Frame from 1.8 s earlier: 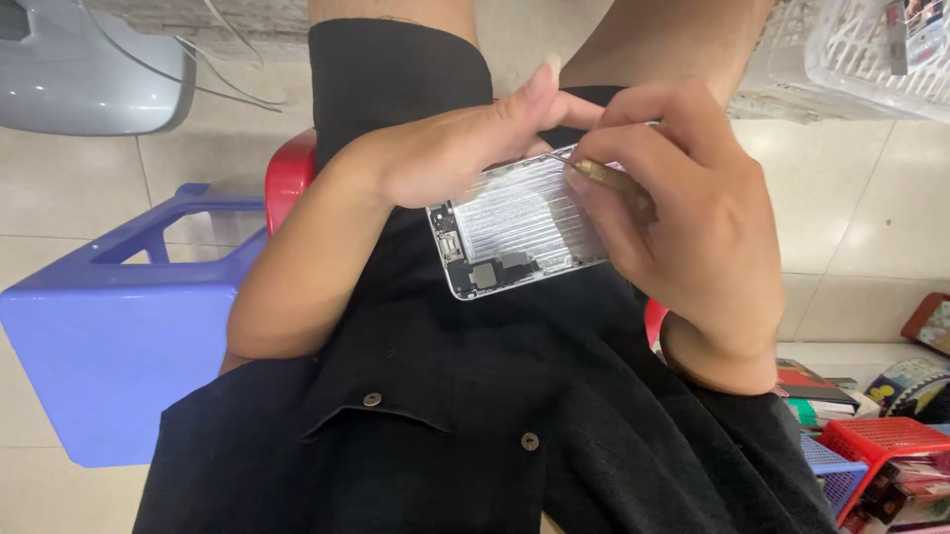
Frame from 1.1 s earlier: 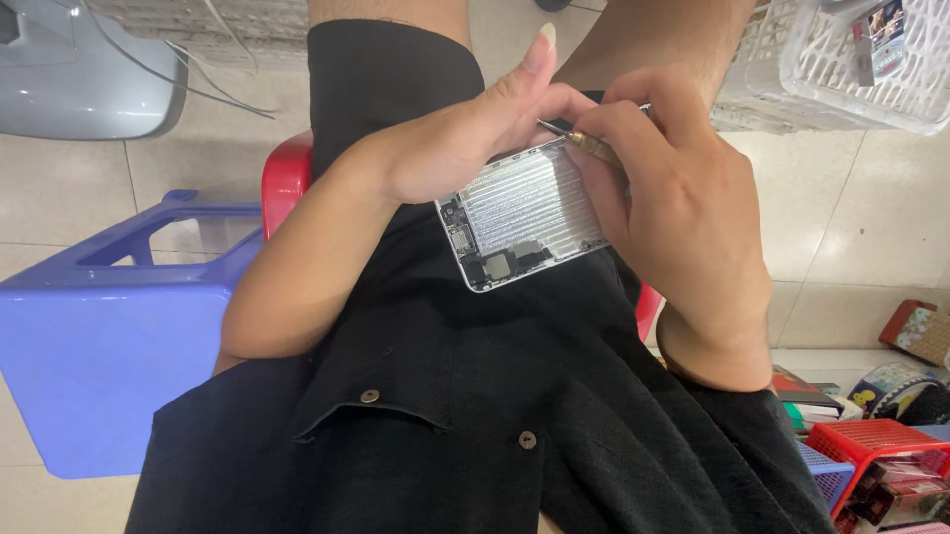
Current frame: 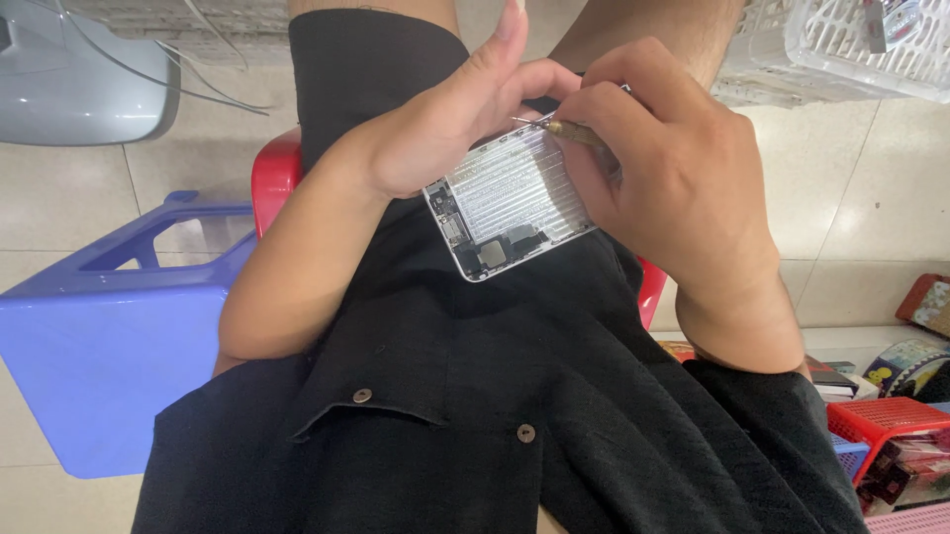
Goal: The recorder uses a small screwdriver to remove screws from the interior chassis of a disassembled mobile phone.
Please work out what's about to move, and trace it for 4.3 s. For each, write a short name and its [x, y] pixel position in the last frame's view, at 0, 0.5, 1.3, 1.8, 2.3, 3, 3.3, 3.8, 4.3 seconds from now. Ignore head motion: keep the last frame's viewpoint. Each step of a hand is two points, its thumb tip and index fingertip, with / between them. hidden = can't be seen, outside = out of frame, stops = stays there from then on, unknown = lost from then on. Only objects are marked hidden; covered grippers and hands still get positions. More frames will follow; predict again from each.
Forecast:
silver phone chassis: [549, 184] [551, 184] [612, 208] [605, 192] [607, 192] [594, 194] stops
small gold screwdriver: [580, 135] [605, 132] [810, 110] [792, 101] [791, 101] [775, 93] [780, 101] stops
left hand: outside/[604, 117] outside/[602, 114] [558, 100]/[611, 127] [548, 133]/[586, 113] [538, 140]/[590, 105] [537, 135]/[584, 110] stops
right hand: [569, 136]/[579, 122] [581, 140]/[602, 122] [764, 274]/[762, 106] [727, 233]/[743, 102] [718, 226]/[742, 100] [733, 209]/[728, 100] [737, 226]/[730, 104] [726, 225]/[728, 106] [718, 227]/[726, 108]

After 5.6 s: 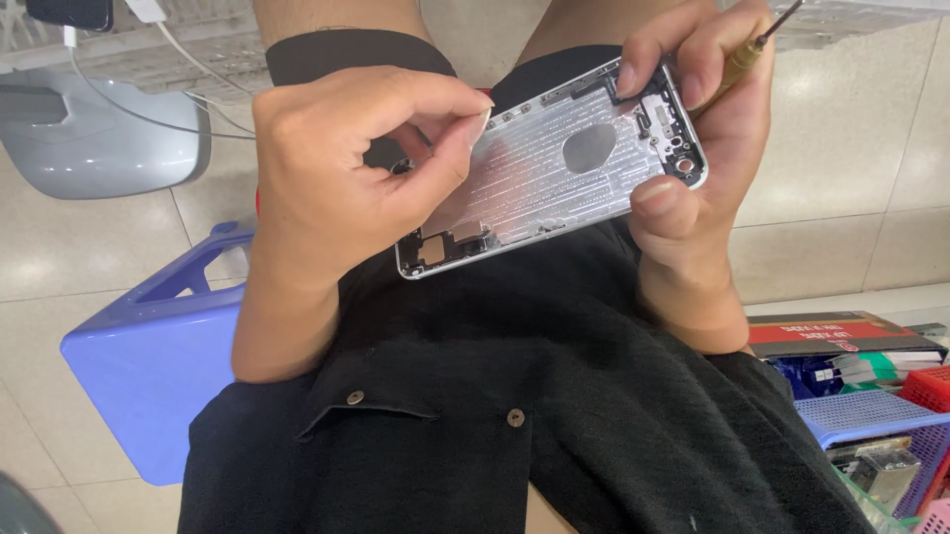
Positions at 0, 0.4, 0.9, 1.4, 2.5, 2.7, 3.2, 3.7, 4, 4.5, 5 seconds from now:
silver phone chassis: [546, 172] [545, 182] [541, 183] [538, 187] [494, 205] stops
small gold screwdriver: [724, 77] [721, 83] [720, 87] [732, 106] [583, 174] [573, 149] [556, 151] [552, 151] [552, 155] stops
left hand: [472, 106]/[474, 99] [482, 138]/[479, 142] [497, 142]/[481, 143] [489, 127]/[491, 104] [501, 174]/[500, 166] [506, 178]/[501, 171] [497, 156]/[495, 153] [497, 159]/[493, 155] [498, 162]/[494, 162] [502, 163]/[498, 156] [478, 252]/[449, 166]
right hand: [638, 194]/[691, 80] [633, 194]/[689, 87] [630, 213]/[682, 100] [625, 230]/[693, 111] [540, 198]/[550, 168] [529, 170]/[555, 153] [514, 167]/[515, 146] [512, 162]/[522, 153] [516, 167]/[524, 160] stops

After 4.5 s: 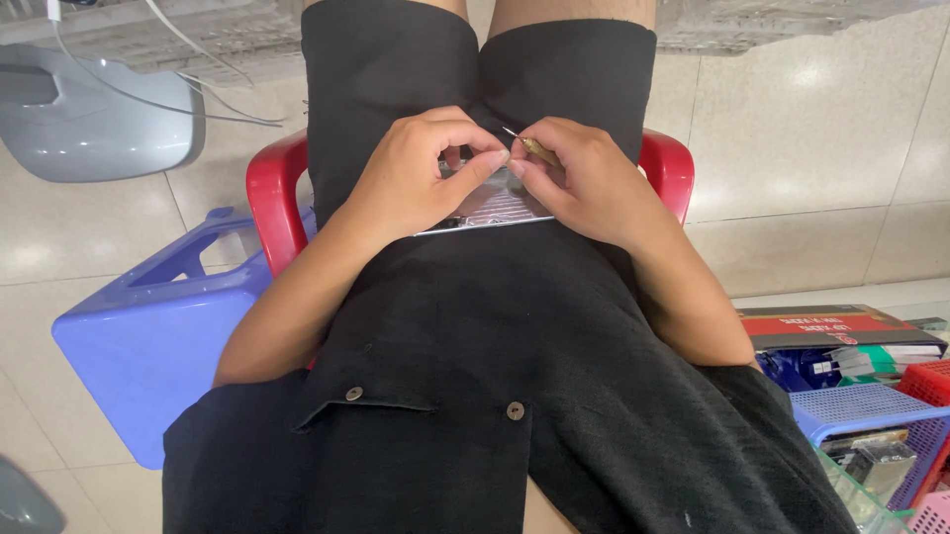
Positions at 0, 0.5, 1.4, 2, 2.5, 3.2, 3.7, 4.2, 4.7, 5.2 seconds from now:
silver phone chassis: [494, 196] [491, 195] [501, 208] [507, 208] [509, 209] [507, 212] [508, 206] [517, 171] [519, 226] [514, 220]
small gold screwdriver: [543, 153] [546, 153] [529, 167] [526, 169] [525, 167] [541, 159] [624, 122] [641, 111] [634, 116] [633, 114]
left hand: [500, 160]/[496, 153] [475, 250]/[446, 163] [486, 262]/[473, 162] [484, 260]/[473, 162] [487, 265]/[473, 172] [485, 266]/[478, 170] [484, 261]/[479, 165] [494, 247]/[470, 143] [457, 185]/[493, 169] [473, 181]/[486, 172]
right hand: [514, 166]/[521, 157] [515, 165]/[522, 159] [514, 181]/[523, 166] [511, 179]/[523, 167] [513, 180]/[524, 168] [514, 185]/[529, 166] [580, 128]/[594, 134] [614, 193]/[616, 110] [631, 206]/[607, 123] [614, 224]/[610, 122]

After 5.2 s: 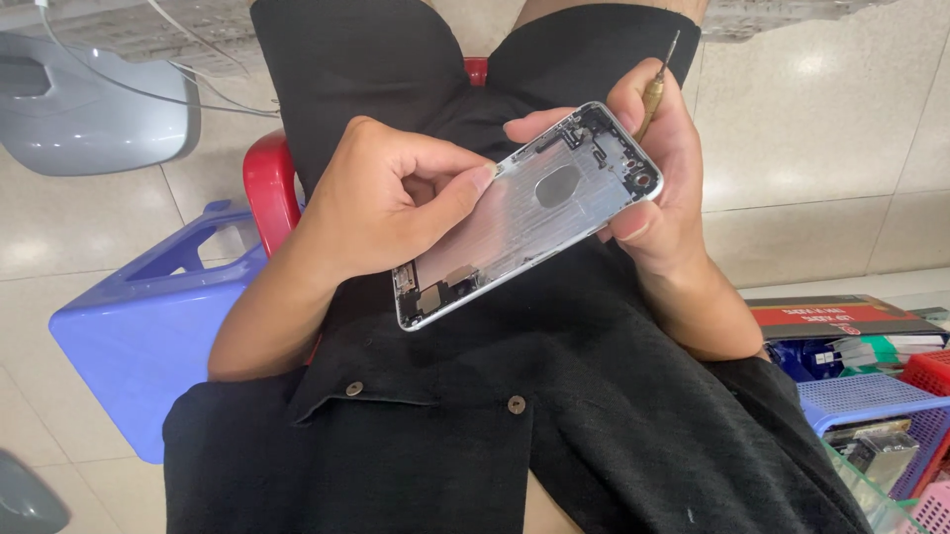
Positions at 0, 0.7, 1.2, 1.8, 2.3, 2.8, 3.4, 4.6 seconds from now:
silver phone chassis: [522, 217] [527, 217] [528, 218] [529, 217] [503, 191] [450, 135] [443, 107] [448, 54]
small gold screwdriver: [647, 110] [656, 107] [657, 111] [662, 109] [651, 109] [727, 1] outside outside
left hand: [480, 176]/[493, 167] [482, 175]/[495, 165] [486, 172]/[497, 165] [486, 171]/[497, 164] [457, 146]/[475, 147] [389, 87]/[402, 77] [385, 58]/[391, 56] [383, 4]/outside
right hand: [628, 222]/[621, 117] [622, 233]/[624, 117] [622, 235]/[625, 120] [629, 238]/[632, 118] [767, 155]/[628, 128] [722, 15]/outside outside outside

